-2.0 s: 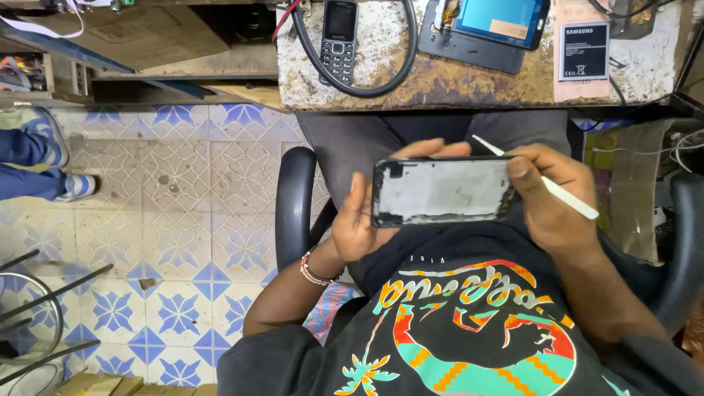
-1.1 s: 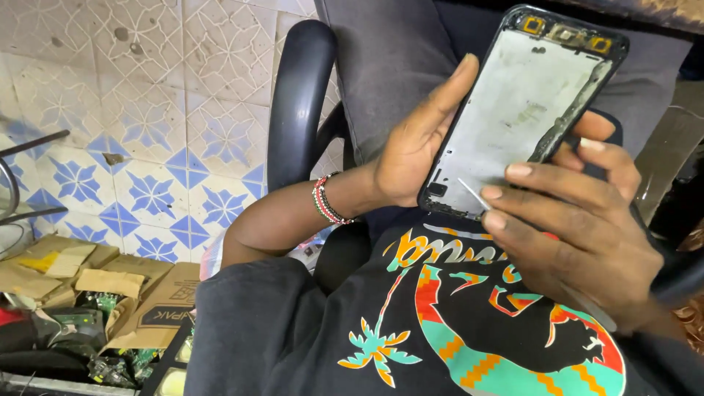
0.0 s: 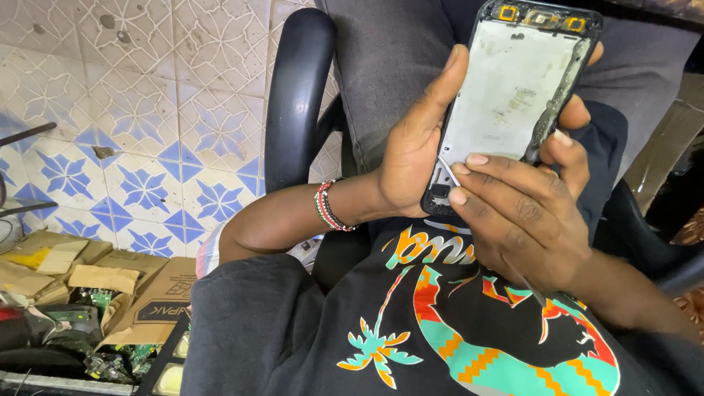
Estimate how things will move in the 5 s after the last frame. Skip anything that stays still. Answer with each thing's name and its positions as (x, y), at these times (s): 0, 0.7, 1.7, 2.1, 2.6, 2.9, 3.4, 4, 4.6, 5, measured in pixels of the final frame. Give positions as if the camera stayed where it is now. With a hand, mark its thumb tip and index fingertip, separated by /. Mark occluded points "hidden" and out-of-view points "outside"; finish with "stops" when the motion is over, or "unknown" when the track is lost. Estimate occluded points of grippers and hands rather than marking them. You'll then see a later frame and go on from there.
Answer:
black smartphone frame without screen: (512, 112) (512, 110) (487, 83) (494, 95) (486, 66) (494, 61) (497, 63) (494, 63) (483, 62) (497, 65)
metal tweezers: (492, 230) (494, 237) (634, 184) (637, 174) (660, 200) (530, 231) (520, 217) (519, 216) (510, 220) (534, 226)
left hand: (466, 50)/(558, 100) (469, 43)/(570, 115) outside/(593, 23) (450, 13)/(596, 43) outside outside outside outside outside outside/(584, 2)
right hand: (484, 217)/(460, 192) (482, 200)/(535, 156) (600, 153)/(595, 118) (612, 128)/(608, 100) (630, 181)/(629, 130) (500, 223)/(483, 208) (485, 209)/(474, 197) (481, 200)/(475, 194) (474, 193)/(469, 196) (495, 213)/(485, 201)

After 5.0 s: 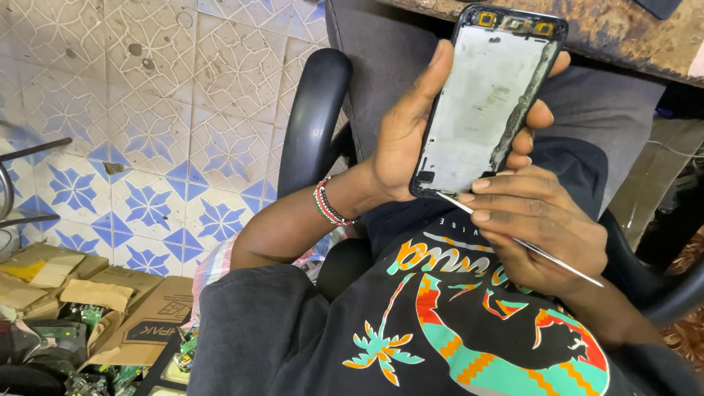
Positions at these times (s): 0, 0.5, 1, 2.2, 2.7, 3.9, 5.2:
black smartphone frame without screen: (486, 106) (488, 107) (485, 107) (486, 105) (485, 105) (485, 109) (471, 106)
metal tweezers: (519, 240) (513, 220) (509, 217) (565, 233) (555, 234) (542, 228) (494, 202)
left hand: (440, 44)/(553, 61) (445, 49)/(552, 62) (444, 47)/(551, 64) (434, 38)/(558, 59) (431, 39)/(555, 57) (434, 45)/(553, 59) (429, 52)/(521, 55)
right hand: (486, 228)/(478, 218) (527, 224)/(470, 210) (488, 205)/(469, 210) (518, 215)/(513, 208) (508, 219)/(503, 213) (493, 222)/(491, 212) (460, 192)/(459, 180)

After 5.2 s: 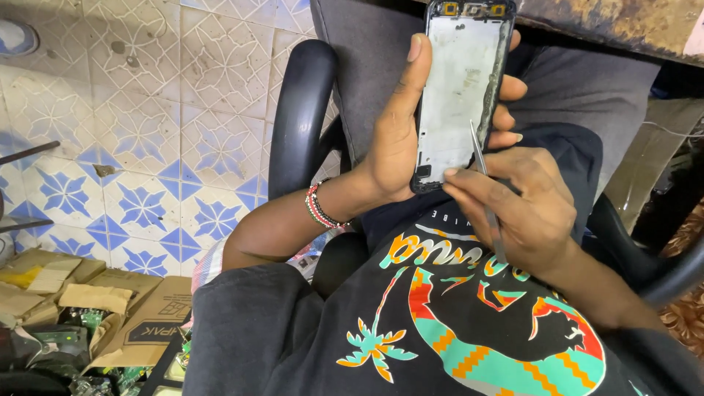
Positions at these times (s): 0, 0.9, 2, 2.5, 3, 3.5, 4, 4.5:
black smartphone frame without screen: (461, 96) (461, 98) (479, 108) (474, 106) (475, 106) (478, 106) (475, 107) (482, 107)
metal tweezers: (487, 194) (501, 193) (510, 225) (506, 225) (501, 226) (507, 229) (501, 228) (518, 233)
left hand: (415, 40)/(511, 39) (421, 37)/(512, 48) (433, 44)/(547, 58) (429, 40)/(539, 57) (430, 43)/(539, 57) (434, 42)/(544, 57) (431, 42)/(538, 58) (433, 47)/(553, 58)
right hand: (453, 185)/(451, 172) (482, 188)/(463, 167) (467, 212)/(459, 207) (459, 213)/(453, 205) (461, 209)/(449, 211) (458, 213)/(453, 208) (459, 214)/(449, 210) (471, 220)/(469, 211)

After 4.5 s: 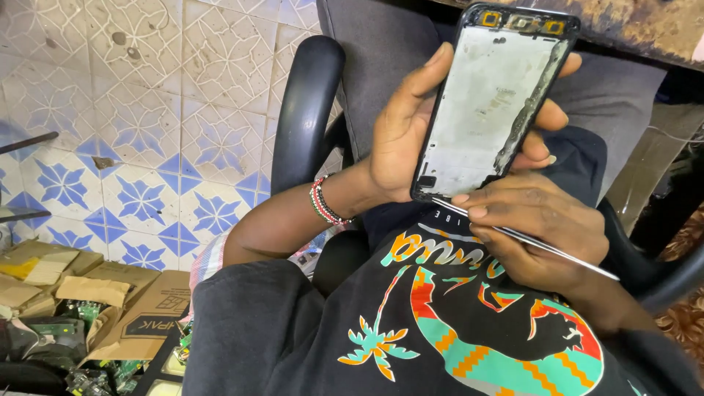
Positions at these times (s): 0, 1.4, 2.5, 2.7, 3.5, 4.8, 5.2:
black smartphone frame without screen: (492, 110) (473, 115) (482, 132) (484, 132) (488, 144) stops
metal tweezers: (525, 238) (490, 224) (486, 238) (487, 236) (493, 210) (507, 204) (511, 210)
left hand: (444, 49)/(565, 63) (412, 29)/(551, 64) (420, 42)/(566, 82) (423, 42)/(566, 83) (442, 68)/(567, 100) (448, 58)/(570, 100) (450, 57)/(570, 100)
right hand: (477, 223)/(475, 214) (457, 188)/(447, 193) (452, 214)/(460, 219) (455, 212)/(462, 215) (470, 173)/(467, 182) (468, 168)/(481, 175) (470, 176)/(483, 178)

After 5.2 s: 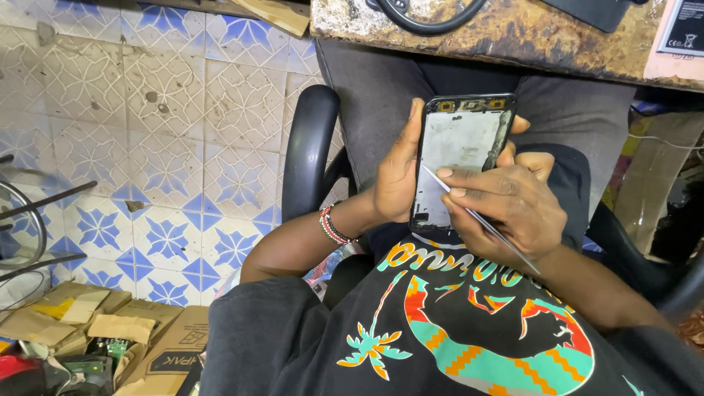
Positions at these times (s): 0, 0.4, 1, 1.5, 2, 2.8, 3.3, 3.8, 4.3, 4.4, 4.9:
black smartphone frame without screen: (459, 164) (460, 167) (459, 165) (459, 162) (448, 129) (459, 140) (446, 175) (448, 191) (463, 224) stops
metal tweezers: (482, 220) (476, 219) (477, 216) (495, 200) (452, 196) (474, 195) (561, 236) (617, 199) (599, 254) (569, 261) (560, 237)
left hand: (416, 99)/(519, 125) (416, 100)/(522, 129) (416, 100)/(518, 126) (416, 98)/(518, 121) (406, 81)/(485, 98) (434, 95)/(494, 115) (412, 88)/(511, 123) (425, 110)/(515, 142) (451, 128)/(530, 182) (450, 130)/(536, 184) (451, 129)/(532, 178)
right hand: (445, 193)/(454, 194) (442, 195)/(453, 195) (443, 191)/(452, 192) (466, 183)/(454, 185) (425, 192)/(422, 142) (448, 184)/(448, 180) (514, 205)/(524, 190) (552, 156)/(582, 146) (571, 244)/(568, 211) (524, 244)/(520, 220) (517, 233)/(511, 220)

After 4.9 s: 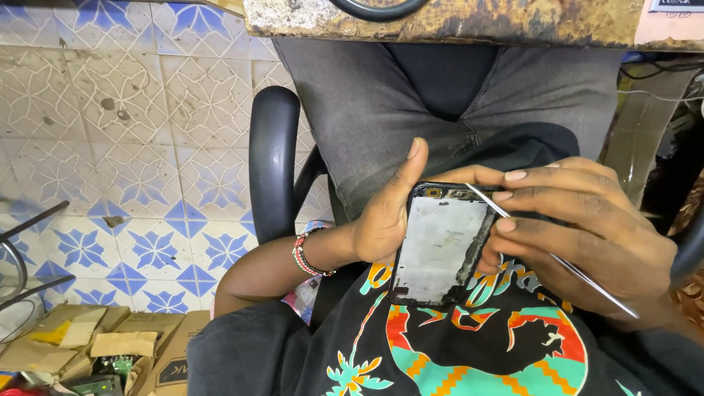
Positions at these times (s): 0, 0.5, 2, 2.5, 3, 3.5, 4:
metal tweezers: (552, 253) (556, 254) (544, 255) (604, 237) (591, 243) (617, 228) (624, 194)
left hand: (422, 140)/(517, 186) (418, 139)/(515, 194) (447, 173)/(517, 195) (447, 172)/(529, 217) (446, 168)/(523, 218) (438, 152)/(525, 207) (424, 151)/(524, 196)
right hand: (506, 247)/(498, 236) (526, 250)/(512, 224) (486, 247)/(494, 229) (558, 247)/(555, 214) (547, 234)/(554, 215) (560, 215)/(583, 227) (608, 207)/(588, 183)

